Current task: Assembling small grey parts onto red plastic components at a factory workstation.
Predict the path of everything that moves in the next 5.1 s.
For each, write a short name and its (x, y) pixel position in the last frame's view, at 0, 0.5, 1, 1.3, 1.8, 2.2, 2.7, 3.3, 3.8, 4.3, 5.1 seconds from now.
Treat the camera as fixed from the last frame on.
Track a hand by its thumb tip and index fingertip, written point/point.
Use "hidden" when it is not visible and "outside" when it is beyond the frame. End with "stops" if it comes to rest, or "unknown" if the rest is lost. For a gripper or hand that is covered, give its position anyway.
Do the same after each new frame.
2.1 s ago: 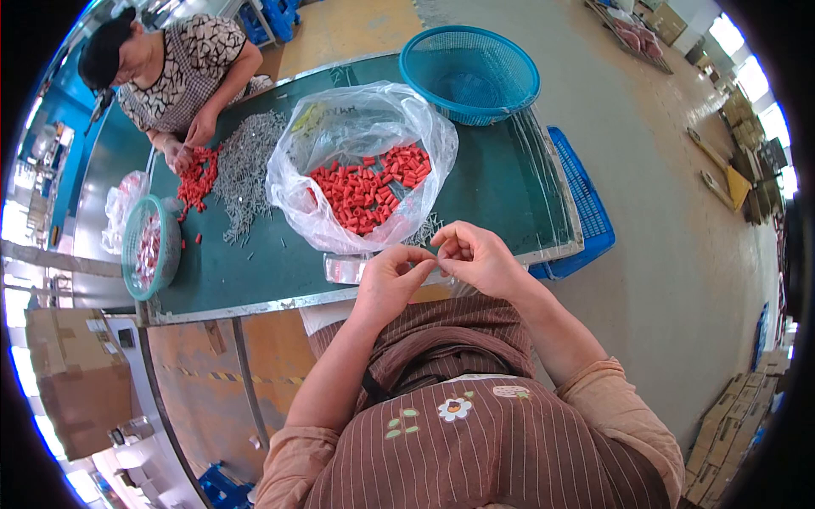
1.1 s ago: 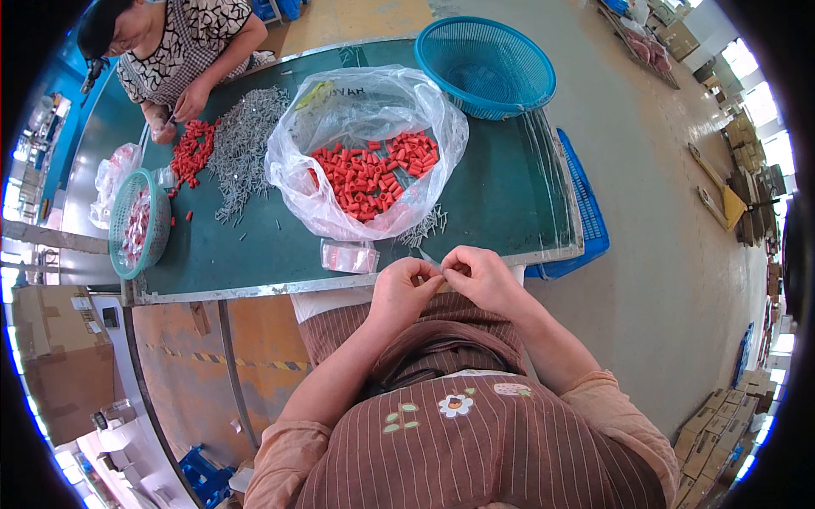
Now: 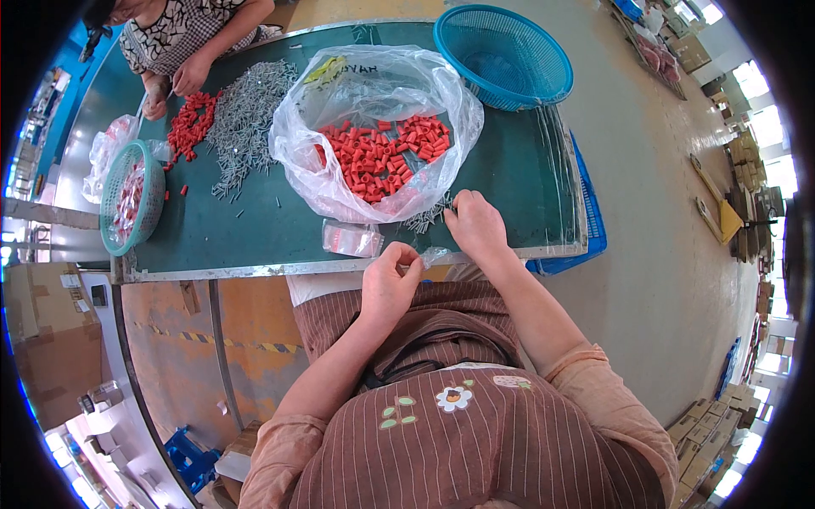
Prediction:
small clear zip bag: (432, 256) (430, 255) (429, 253) (429, 248) (426, 249) (426, 249) (425, 250) (435, 236) (433, 235) (443, 232) (417, 246)
left hand: (419, 264)/(414, 262) (416, 261)/(411, 262) (415, 261)/(410, 262) (414, 257)/(410, 257) (408, 257)/(404, 257) (407, 257)/(403, 256) (405, 257)/(401, 257) (422, 243)/(416, 244) (430, 239)/(424, 239) (427, 235)/(421, 237) (406, 246)/(402, 246)
right hand: (452, 213)/(462, 210) (472, 209)/(472, 204) (458, 206)/(461, 200) (463, 207)/(467, 202) (469, 202)/(467, 197) (463, 206)/(463, 202) (459, 201)/(461, 200) (457, 216)/(456, 214) (440, 240)/(442, 230) (449, 241)/(447, 220) (371, 178)/(370, 167)

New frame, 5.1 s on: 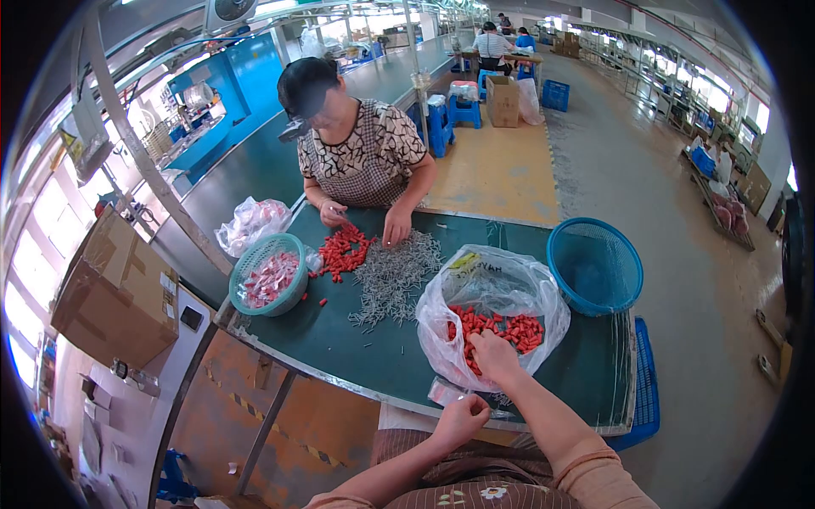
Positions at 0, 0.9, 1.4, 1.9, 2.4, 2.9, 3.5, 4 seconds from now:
small clear zip bag: (497, 412) (503, 399) (513, 403) (519, 406) (523, 411) (526, 421) (535, 422) (534, 419)
red plastic caps: hidden hidden (511, 402) (515, 405) (520, 414) (526, 424) (535, 421) hidden
left hand: (489, 410)/(484, 410) (497, 398)/(492, 400) (506, 403)/(501, 405) (514, 405)/(506, 407) (520, 415)/(519, 411) (524, 416)/(521, 419) (528, 418)/(526, 418) (530, 416)/(529, 418)
right hand: (476, 353)/(478, 344) (511, 405)/(512, 399) (529, 409)/(524, 398) (529, 411)/(523, 395) (531, 415)/(532, 409) (540, 423)/(542, 419) (548, 419)/(549, 407) (543, 418)/(542, 407)

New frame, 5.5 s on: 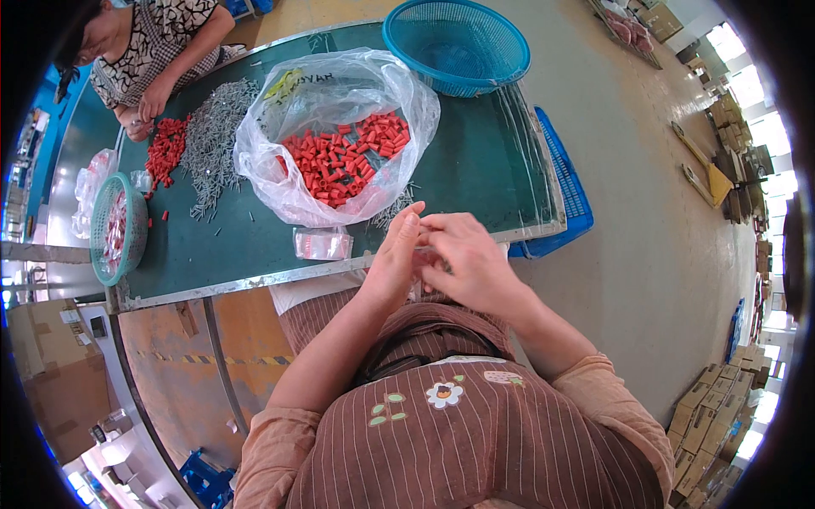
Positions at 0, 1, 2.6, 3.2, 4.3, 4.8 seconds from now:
small clear zip bag: (422, 256) (418, 242) (427, 223) (425, 228) (421, 248) (403, 250)
left hand: (408, 216)/(424, 210) (417, 233)/(419, 217) (382, 221)/(392, 246) (420, 234)/(419, 235) (424, 263)/(418, 265) (401, 257)/(399, 262)
right hand: (432, 262)/(429, 238) (427, 232)/(426, 230) (434, 220)/(436, 186) (433, 226)/(425, 186) (434, 259)/(434, 255) (416, 252)/(414, 242)

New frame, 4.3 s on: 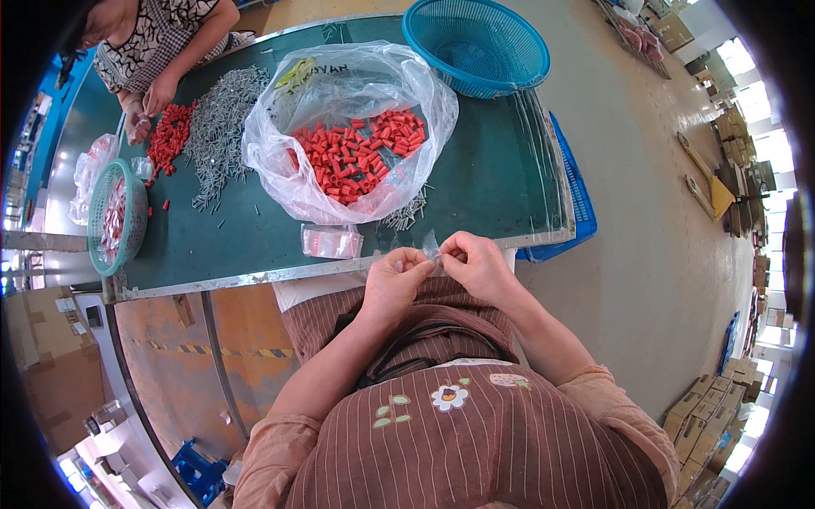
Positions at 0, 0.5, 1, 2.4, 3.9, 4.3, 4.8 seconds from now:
small clear zip bag: (432, 249) (412, 250) (413, 251) (414, 233) (418, 226) (424, 236) (430, 230)
left hand: (434, 264)/(428, 266) (411, 257)/(408, 262) (402, 257)/(400, 257) (404, 234)/(396, 237) (403, 222)/(403, 233) (417, 234)/(418, 236) (424, 233)/(424, 234)
right hand: (445, 261)/(444, 257) (427, 253)/(425, 242) (427, 204)/(427, 195) (442, 211)/(439, 207) (440, 216)/(439, 218) (473, 203)/(470, 199) (374, 163)/(368, 145)

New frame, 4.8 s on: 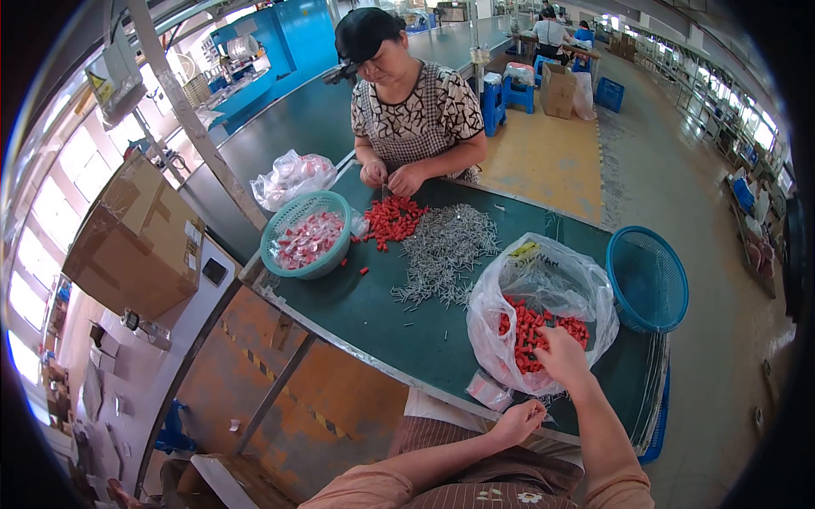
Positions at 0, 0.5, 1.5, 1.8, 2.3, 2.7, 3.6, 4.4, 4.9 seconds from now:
small clear zip bag: (549, 415) (546, 416) (541, 405) (539, 401) (545, 401) (544, 406) (554, 410) (562, 417) (561, 431)
left hand: (544, 415)/(542, 415) (544, 414)/(541, 415) (524, 406)/(520, 408) (534, 397)/(529, 399) (541, 397)/(536, 401) (544, 402)/(538, 408) (551, 410)/(547, 412) (557, 416)/(555, 416) (554, 428)/(550, 429)
right hand: (542, 350)/(545, 334) (533, 351)/(532, 342) (542, 350)/(537, 348) (562, 397)/(562, 391) (556, 417)/(557, 416) (554, 424)/(554, 421) (563, 424)/(563, 419) (569, 420)/(572, 417) (567, 440)/(570, 433)

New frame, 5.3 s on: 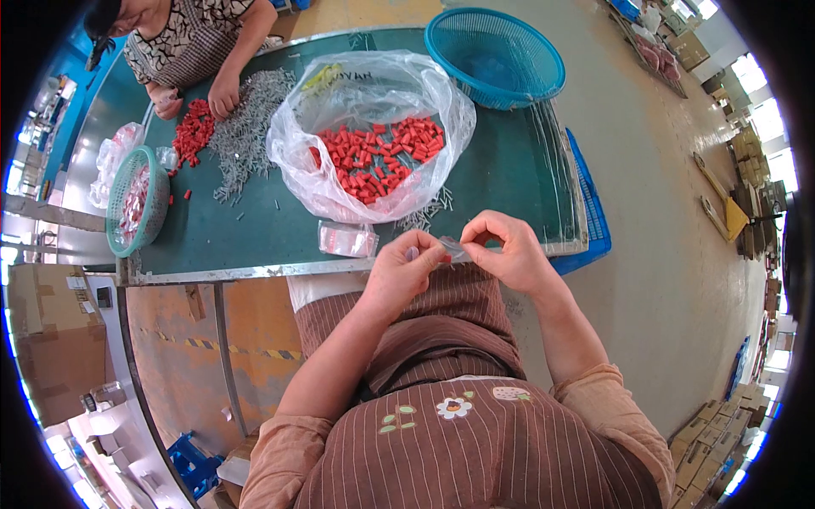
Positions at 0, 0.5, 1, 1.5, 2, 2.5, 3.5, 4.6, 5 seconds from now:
small clear zip bag: (455, 249) (453, 245) (459, 251) (455, 252) (458, 240) (527, 223) hidden hidden hidden
small clear zip bag: hidden hidden hidden hidden hidden hidden (446, 248) (452, 229) (451, 234)
red plastic caps: hidden hidden (453, 257) (454, 255) (457, 250) (525, 231) hidden hidden hidden
left hand: (444, 250)/(443, 256) (444, 244)/(445, 244) (449, 246)/(449, 246) (445, 249)/(447, 251) (455, 255)/(460, 252) (470, 260)/(472, 260) (446, 247)/(452, 235) (430, 246)/(435, 241) (435, 237)/(439, 239)
right hand: (471, 249)/(471, 242) (466, 248)/(462, 232) (474, 251)/(466, 232) (468, 246)/(465, 229) (471, 231)/(473, 222) (550, 217)/(551, 210) (459, 247)/(459, 245) (459, 234)/(458, 229) (461, 240)/(458, 214)

